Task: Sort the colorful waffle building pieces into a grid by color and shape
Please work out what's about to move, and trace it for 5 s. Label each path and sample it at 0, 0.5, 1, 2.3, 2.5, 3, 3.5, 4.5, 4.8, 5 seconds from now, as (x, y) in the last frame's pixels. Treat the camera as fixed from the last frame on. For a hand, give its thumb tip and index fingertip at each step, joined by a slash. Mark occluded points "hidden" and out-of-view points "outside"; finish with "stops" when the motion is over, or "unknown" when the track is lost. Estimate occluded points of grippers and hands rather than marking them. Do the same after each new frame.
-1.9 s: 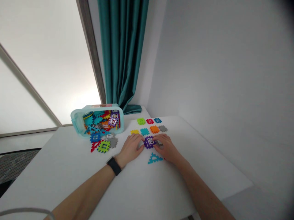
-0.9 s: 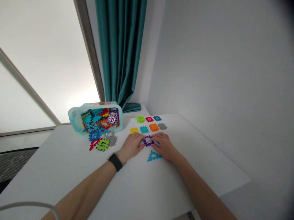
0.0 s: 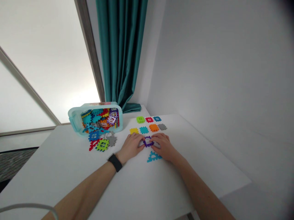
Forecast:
red triangle piece: (93, 144) (93, 144) hidden (91, 149) (89, 149) (87, 151) (92, 152) (98, 152) stops
left hand: (144, 146)/(145, 143) (141, 144)/(142, 141) (111, 149)/(115, 145) (89, 154)/(93, 150) (88, 152)/(87, 143) (87, 156)/(87, 150) (90, 156)/(91, 151) (90, 156)/(92, 154) (90, 155)/(93, 153) (91, 154)/(93, 154)
right hand: (153, 146)/(150, 143) (153, 143)/(149, 141) (138, 145)/(132, 143) (112, 152)/(105, 146) (113, 152)/(105, 147) (114, 153)/(105, 147) (106, 155)/(99, 150) stops

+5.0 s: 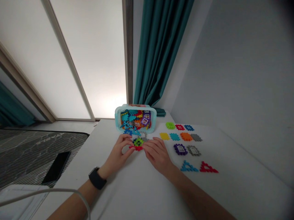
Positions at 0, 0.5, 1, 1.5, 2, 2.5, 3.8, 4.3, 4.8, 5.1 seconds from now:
red triangle piece: (137, 148) (137, 152) (140, 145) (138, 148) (139, 150) (139, 151) (139, 144) (140, 143) (145, 143) (155, 145)
left hand: (134, 147)/(135, 148) (133, 145)/(134, 150) (137, 147)/(136, 151) (133, 146)/(134, 148) (136, 155)/(137, 148) (130, 150)/(132, 148) (132, 148)/(133, 146) (133, 147)/(133, 145) (138, 147)/(137, 146) (148, 150)/(147, 150)
right hand: (146, 151)/(140, 147) (143, 153)/(138, 151) (144, 151)/(142, 148) (147, 148)/(143, 141) (146, 149)/(142, 150) (148, 149)/(142, 149) (146, 148)/(144, 146) (147, 146)/(146, 144) (153, 146)/(151, 143) (164, 149)/(162, 145)

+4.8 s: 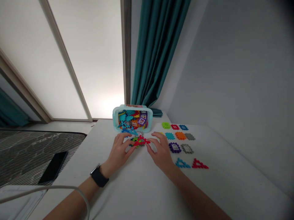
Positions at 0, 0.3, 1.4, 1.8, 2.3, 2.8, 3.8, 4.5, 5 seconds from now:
red triangle piece: (141, 141) (151, 144) (199, 163) stops
left hand: (134, 145)/(134, 145) (144, 148)/(143, 149) (193, 167)/(192, 166) (195, 168)/(193, 167) (194, 167)/(192, 166) (195, 168)/(192, 167) (194, 167)/(192, 167) (194, 167)/(191, 166) (191, 165)/(187, 162)
right hand: (149, 144)/(147, 141) (159, 147)/(157, 144) (209, 168)/(206, 166) (207, 167)/(204, 166) (205, 167)/(203, 166) (205, 167)/(203, 166) (205, 168)/(204, 166) (206, 168)/(204, 167) (212, 165)/(206, 163)

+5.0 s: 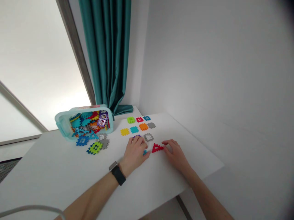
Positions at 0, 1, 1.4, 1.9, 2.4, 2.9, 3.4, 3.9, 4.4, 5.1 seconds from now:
bright blue square piece: (83, 141) (83, 141) (83, 141) (83, 142) (84, 151) (83, 155) (81, 153) (88, 152) (91, 149) (89, 150)
lime green square piece: (96, 148) (96, 148) (96, 148) (95, 149) (96, 155) (98, 160) (99, 161) stops
left hand: (149, 152)/(147, 150) (85, 152)/(88, 151) (78, 153)/(83, 148) (80, 156)/(85, 148) (79, 157)/(84, 152) (84, 160)/(84, 151) (82, 159)/(81, 150) (85, 163)/(84, 156) (84, 157)/(83, 149) (85, 158)/(81, 148)
right hand: (165, 146)/(162, 145) (109, 155)/(108, 150) (106, 146)/(103, 144) (98, 153)/(96, 145) (99, 157)/(95, 151) (99, 156)/(98, 155) (99, 154)/(97, 154) (90, 151)/(89, 147) (92, 151)/(90, 143) (96, 148)/(90, 144)

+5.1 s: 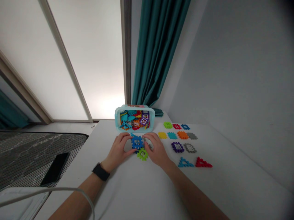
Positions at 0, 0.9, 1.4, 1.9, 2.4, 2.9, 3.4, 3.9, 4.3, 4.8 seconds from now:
bright blue square piece: (137, 142) (136, 141) (136, 141) (137, 145) (138, 144) (137, 143) (138, 146) (156, 142) (187, 133) (194, 127)
left hand: (136, 149)/(133, 139) (134, 147)/(132, 137) (134, 146)/(133, 138) (134, 142)/(134, 150) (135, 142)/(136, 143) (137, 150)/(135, 141) (138, 152)/(136, 142) (147, 149)/(150, 139) (168, 144)/(171, 139) (170, 141)/(172, 138)
right hand: (146, 143)/(141, 138) (143, 146)/(137, 142) (143, 146)/(139, 142) (141, 141)/(141, 146) (143, 144)/(142, 145) (142, 149)/(140, 145) (140, 151)/(138, 144) (159, 148)/(157, 140) (189, 139)/(187, 132) (196, 131)/(194, 126)

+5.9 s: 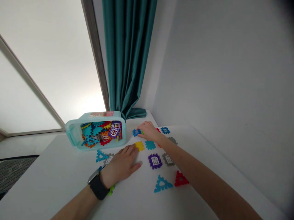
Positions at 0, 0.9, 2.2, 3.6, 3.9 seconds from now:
lime green square piece: (111, 190) (111, 190) (111, 190) (110, 182) (113, 180)
left hand: (140, 164)/(139, 151) (138, 163)/(138, 152) (139, 164)/(140, 153) (99, 189)/(105, 173) (94, 190)/(98, 176)
right hand: (137, 136)/(137, 131) (137, 136)/(136, 134) (147, 140)/(144, 136) (109, 193)/(105, 179) (113, 188)/(106, 178)

